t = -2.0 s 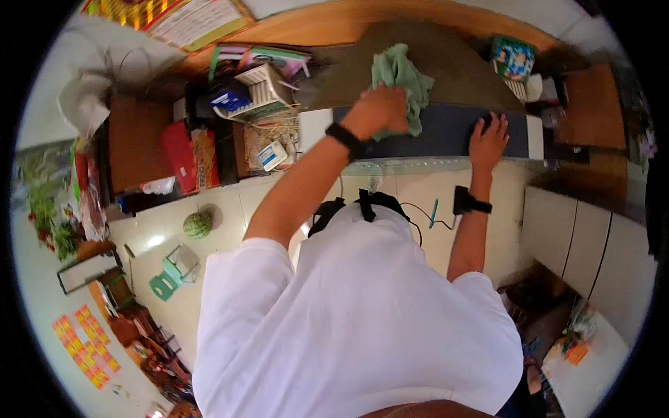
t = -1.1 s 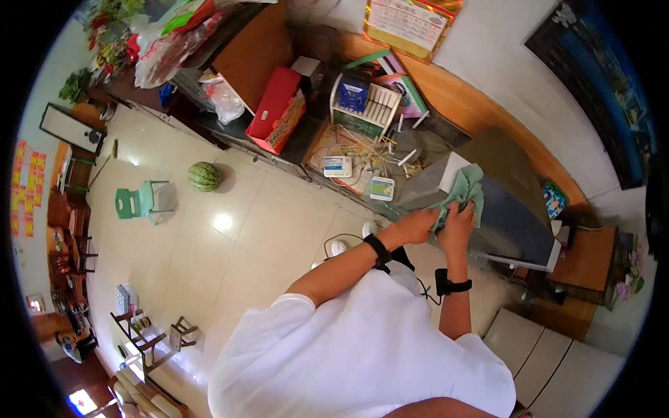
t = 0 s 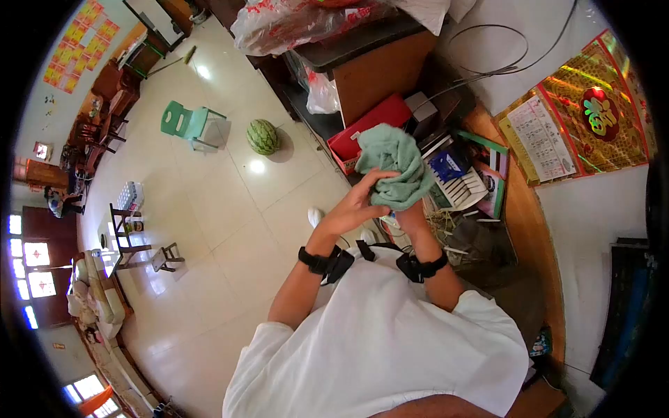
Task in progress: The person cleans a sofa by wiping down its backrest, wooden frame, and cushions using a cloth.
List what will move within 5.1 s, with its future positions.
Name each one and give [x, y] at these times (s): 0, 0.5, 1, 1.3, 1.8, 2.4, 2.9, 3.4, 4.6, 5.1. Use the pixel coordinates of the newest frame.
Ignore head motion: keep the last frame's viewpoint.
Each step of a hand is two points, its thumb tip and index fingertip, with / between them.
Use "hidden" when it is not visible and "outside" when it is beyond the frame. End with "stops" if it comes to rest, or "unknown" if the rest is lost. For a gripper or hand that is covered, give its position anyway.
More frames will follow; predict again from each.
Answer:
green cleaning cloth: [395, 166] [346, 50] [354, 52] [316, 60] [345, 47] [343, 36] [377, 23] [360, 33] [339, 54] [312, 64]
left hand: [388, 206]/[397, 166] [296, 76]/[307, 76] [308, 77]/[318, 78] [293, 87]/[293, 67] [334, 63]/[347, 30] [315, 65]/[336, 39] [383, 45]/[391, 23] [335, 65]/[353, 37] [322, 74]/[323, 40] [301, 84]/[308, 46]
right hand: [393, 176]/[399, 157] [346, 67]/[347, 41] [365, 40]/[370, 29] [323, 65]/[329, 46] [361, 61]/[359, 39] [352, 66]/[348, 40] [388, 41]/[394, 23] [361, 64]/[364, 38] [343, 64]/[344, 36] [312, 75]/[318, 39]

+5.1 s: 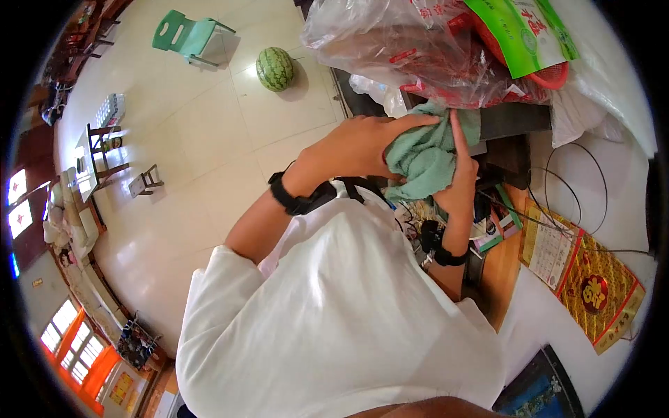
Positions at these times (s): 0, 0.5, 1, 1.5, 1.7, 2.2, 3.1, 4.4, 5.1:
green cleaning cloth: [426, 152] [420, 154] [271, 142] [135, 92] [121, 87] [94, 101] [54, 183] [114, 237] [98, 286]
left hand: [397, 172]/[435, 118] [392, 172]/[437, 128] [249, 157]/[273, 127] [116, 114]/[116, 104] [101, 111]/[99, 97] [103, 106]/[95, 105] [63, 183]/[62, 184] [107, 230]/[112, 227] [98, 289]/[99, 285]
right hand: [416, 162]/[452, 109] [405, 160]/[451, 114] [271, 147]/[287, 120] [164, 90]/[164, 82] [144, 83]/[138, 80] [92, 97]/[92, 96] [41, 174]/[44, 175] [99, 231]/[100, 232] [92, 278]/[97, 273]

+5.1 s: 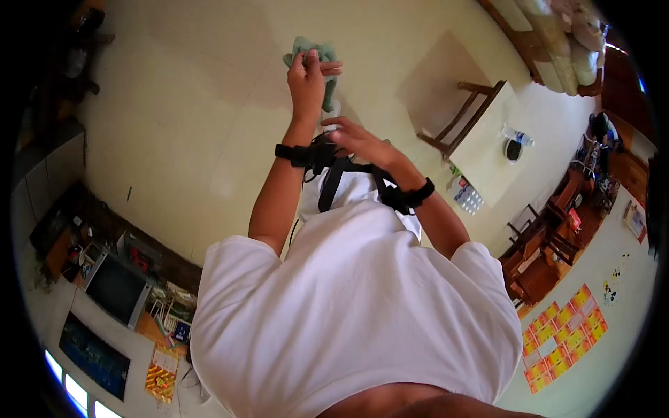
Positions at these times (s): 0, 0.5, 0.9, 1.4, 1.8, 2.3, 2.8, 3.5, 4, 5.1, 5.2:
green cleaning cloth: [319, 61] outside hidden outside hidden [594, 43] [607, 72] [608, 92] [603, 98] [601, 74] [599, 73]
left hand: [313, 47]/[322, 53] outside unknown
right hand: [330, 134]/[328, 124] [391, 80]/[408, 25] [505, 18]/outside [545, 20]/[546, 12] [595, 47]/[603, 53] [603, 74]/[605, 68] [606, 92]/[608, 91] [605, 109]/[604, 111] [607, 108]/[604, 106] [603, 79]/[600, 73] [602, 78]/[599, 72]

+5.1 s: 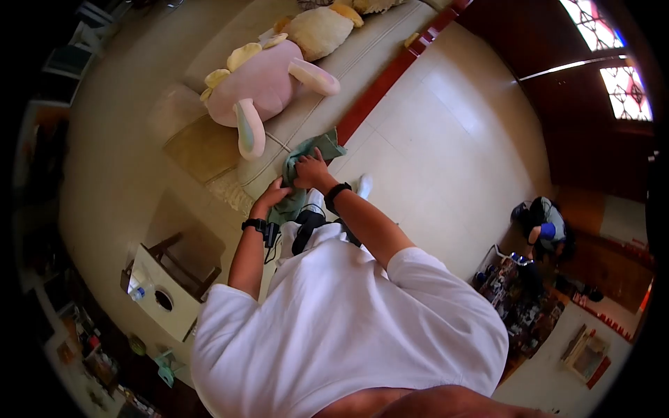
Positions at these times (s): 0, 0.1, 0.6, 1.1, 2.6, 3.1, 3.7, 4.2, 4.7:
green cleaning cloth: [300, 167] [298, 168] [329, 138] [347, 105] [418, 48] [379, 85] [384, 83] [446, 23] [433, 27]
left hand: [292, 189]/[292, 176] [292, 193]/[290, 177] [338, 155]/[328, 136] [363, 107]/[348, 101] [417, 49]/[403, 43] [361, 93]/[350, 91] [367, 89]/[356, 88] [449, 24]/[431, 16] [439, 41]/[420, 26]
right hand: [298, 180]/[299, 166] [299, 179]/[299, 166] [341, 142]/[334, 128] [353, 102]/[347, 89] [416, 29]/[414, 26] [379, 72]/[384, 71] [395, 66]/[392, 63] [451, 21]/[446, 14] [444, 35]/[434, 23]

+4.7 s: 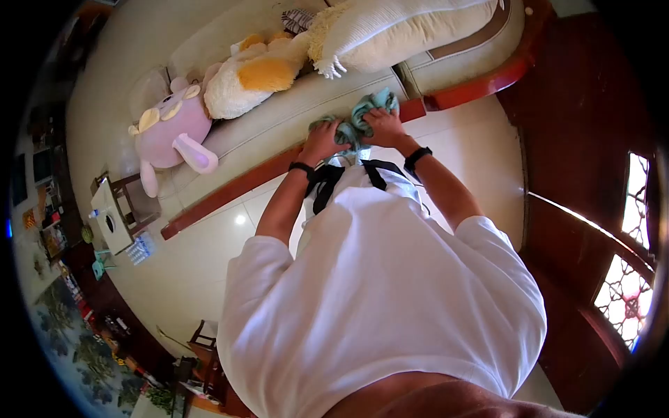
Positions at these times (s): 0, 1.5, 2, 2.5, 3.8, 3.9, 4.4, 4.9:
green cleaning cloth: [354, 124] [401, 108] [402, 108] [385, 126] [499, 79] [505, 79] [468, 91] [462, 91]
left hand: [347, 147]/[337, 117] [405, 119]/[390, 104] [401, 130]/[397, 99] [363, 150]/[364, 128] [500, 95]/[494, 68] [505, 96]/[503, 70] [465, 107]/[455, 77] [455, 100]/[447, 81]
right hand: [362, 142]/[361, 118] [411, 102]/[402, 98] [419, 121]/[410, 97] [403, 124]/[396, 97] [508, 89]/[497, 70] [509, 91]/[499, 69] [477, 99]/[466, 79] [478, 93]/[466, 82]

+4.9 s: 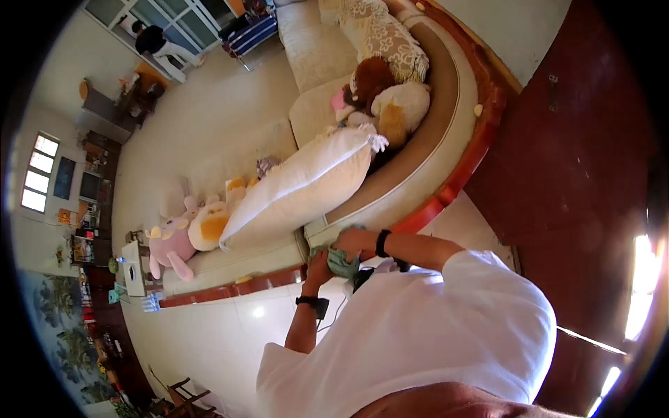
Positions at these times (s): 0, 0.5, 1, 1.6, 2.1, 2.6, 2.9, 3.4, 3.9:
green cleaning cloth: [341, 259] [438, 202] [421, 212] [363, 246] [435, 197] [477, 144] [461, 171] [414, 218] [416, 223]
left hand: [338, 267]/[330, 250] [435, 224]/[430, 193] [416, 229]/[408, 210] [359, 250]/[348, 241] [439, 208]/[426, 195] [480, 160]/[466, 139] [464, 189]/[457, 173] [411, 236]/[398, 217] [409, 221]/[400, 215]
right hand: [352, 262]/[342, 251] [450, 212]/[437, 194] [437, 205]/[430, 195] [382, 246]/[377, 241] [445, 192]/[436, 189] [479, 132]/[469, 122] [465, 155]/[456, 144] [429, 200]/[424, 185] [424, 201]/[416, 193]

